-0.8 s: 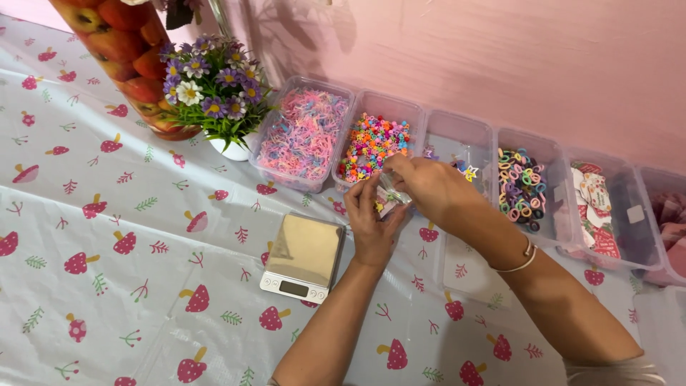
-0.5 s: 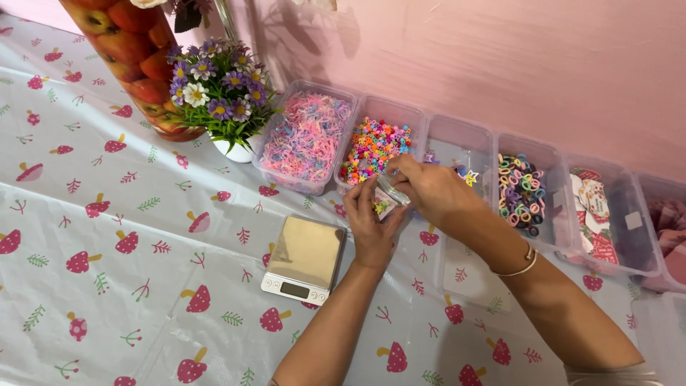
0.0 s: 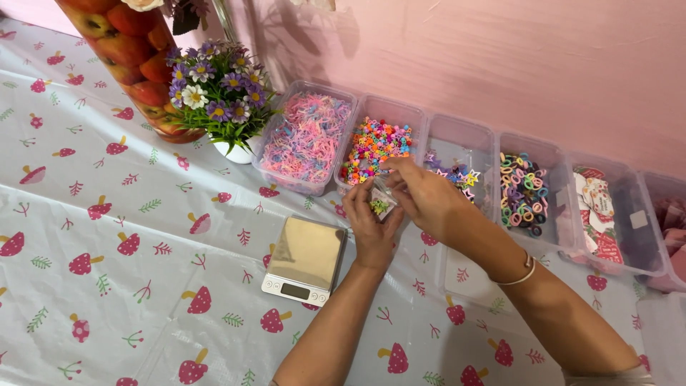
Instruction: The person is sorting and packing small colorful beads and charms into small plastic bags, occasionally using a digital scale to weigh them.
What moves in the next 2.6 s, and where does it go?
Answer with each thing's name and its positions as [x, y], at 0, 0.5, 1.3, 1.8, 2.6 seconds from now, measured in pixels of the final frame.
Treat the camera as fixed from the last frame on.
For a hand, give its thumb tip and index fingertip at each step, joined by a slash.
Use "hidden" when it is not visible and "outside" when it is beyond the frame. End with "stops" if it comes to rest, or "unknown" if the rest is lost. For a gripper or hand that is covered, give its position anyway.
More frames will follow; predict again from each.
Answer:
left hand: [403, 205]/[372, 181] [404, 207]/[376, 182] [396, 200]/[361, 179] stops
right hand: [398, 196]/[387, 169] [395, 212]/[393, 204] [403, 134]/[399, 135] [399, 136]/[388, 144] [379, 141]/[375, 136]

